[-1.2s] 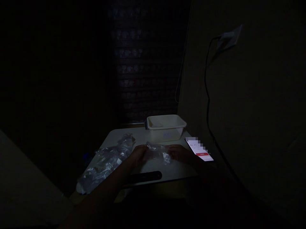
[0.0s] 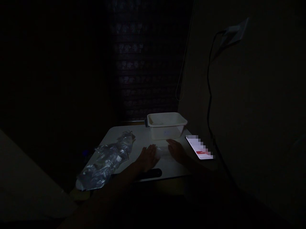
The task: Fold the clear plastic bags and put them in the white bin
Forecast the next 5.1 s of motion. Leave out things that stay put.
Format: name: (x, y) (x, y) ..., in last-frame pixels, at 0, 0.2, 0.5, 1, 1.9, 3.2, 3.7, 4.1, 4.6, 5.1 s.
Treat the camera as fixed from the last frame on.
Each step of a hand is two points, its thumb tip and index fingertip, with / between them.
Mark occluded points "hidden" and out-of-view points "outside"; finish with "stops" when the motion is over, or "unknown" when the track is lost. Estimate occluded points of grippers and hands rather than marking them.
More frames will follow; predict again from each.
clear plastic bag: (160, 151) (157, 152) (156, 152) (160, 153) (158, 156) (158, 143) (160, 146) (160, 150) hidden hidden
left hand: (158, 158)/(156, 148) (159, 161)/(157, 150) (159, 163)/(156, 151) (160, 163)/(155, 151) (153, 151)/(152, 154) (154, 142)/(152, 145) (152, 144)/(155, 143) (151, 146)/(154, 146) (163, 162)/(160, 149) (163, 163)/(159, 150)
right hand: (169, 147)/(164, 142) (157, 154)/(155, 147) (155, 157)/(154, 150) (164, 156)/(162, 148) (166, 148)/(165, 149) (159, 143)/(161, 145) (162, 143)/(159, 143) (170, 142)/(165, 142) (155, 154)/(153, 148) (157, 155)/(154, 148)

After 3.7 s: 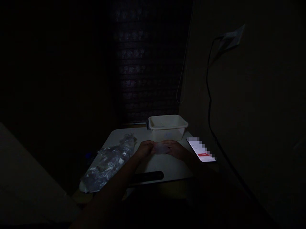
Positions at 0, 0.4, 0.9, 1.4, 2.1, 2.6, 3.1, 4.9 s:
left hand: (154, 147)/(156, 145) (153, 149)/(156, 148) (165, 165)/(161, 151) (165, 165)/(161, 152) (152, 148)/(153, 151) (156, 145)/(156, 146) (152, 126)/(148, 128) (157, 144)/(154, 140)
right hand: (163, 146)/(161, 146) (172, 145)/(167, 144) (157, 156)/(155, 150) (158, 157)/(156, 151) (163, 149)/(163, 149) (161, 146)/(161, 144) (170, 145)/(172, 148) unknown

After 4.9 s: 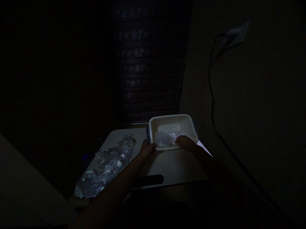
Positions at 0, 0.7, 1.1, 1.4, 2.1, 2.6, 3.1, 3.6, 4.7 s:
clear plastic bag: hidden hidden (126, 148) (126, 149) (133, 151) (156, 150) (157, 145) (159, 152) (162, 150)
left hand: (156, 146)/(154, 141) (146, 135)/(144, 133) (122, 144)/(123, 143) (119, 146)/(120, 145) (131, 150)/(134, 147) (153, 145)/(153, 150) (151, 139)/(150, 141) (155, 138)/(151, 145) (152, 144)/(154, 141)

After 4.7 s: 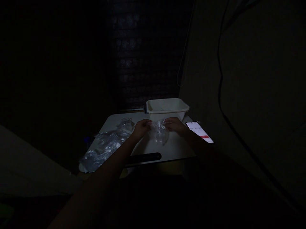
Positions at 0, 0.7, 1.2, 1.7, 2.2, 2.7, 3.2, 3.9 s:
clear plastic bag: (160, 132) (158, 131) (157, 140) (161, 143) (159, 143) (160, 141) (163, 141) (156, 142)
left hand: (150, 126)/(152, 123) (146, 124)/(146, 125) (147, 133)/(148, 128) (149, 135)/(150, 137) (147, 138)/(149, 136) (143, 130)/(144, 133) (154, 143)/(154, 139) (145, 138)/(144, 137)
right hand: (163, 124)/(164, 124) (170, 128)/(169, 126) (167, 122)/(166, 121) (170, 130)/(163, 125) (163, 140)/(161, 138) (174, 134)/(174, 136) (170, 137)/(173, 137) (162, 140)/(164, 141)

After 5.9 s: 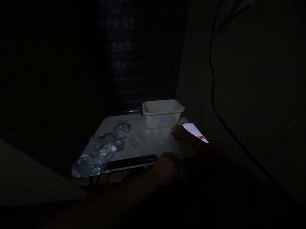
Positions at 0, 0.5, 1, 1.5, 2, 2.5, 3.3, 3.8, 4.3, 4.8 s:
clear plastic bag: (155, 141) (160, 141) (155, 139) (161, 143) (162, 144) (162, 145) (154, 144) (155, 143) (156, 143) (157, 145)
left hand: (177, 170)/(175, 168) (156, 135)/(157, 138) (170, 155)/(167, 148) (163, 149)/(159, 139) (164, 150)/(164, 142) (160, 147)/(161, 139) (137, 134)/(136, 138) (145, 129)/(142, 128) unknown

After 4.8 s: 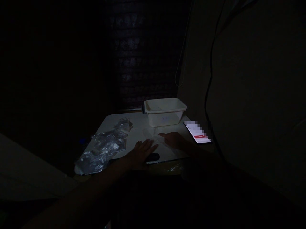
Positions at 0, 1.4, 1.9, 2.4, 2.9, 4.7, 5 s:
clear plastic bag: (158, 143) (156, 137) (161, 138) (159, 133) (160, 137) (168, 135) (161, 134)
left hand: (149, 169)/(157, 146) (145, 127)/(145, 134) (149, 139)/(151, 139) (162, 143)/(162, 135) (159, 141)/(151, 133) (166, 139)/(165, 141) (149, 124)/(149, 126)
right hand: (166, 140)/(159, 135) (170, 138)/(170, 143) unknown

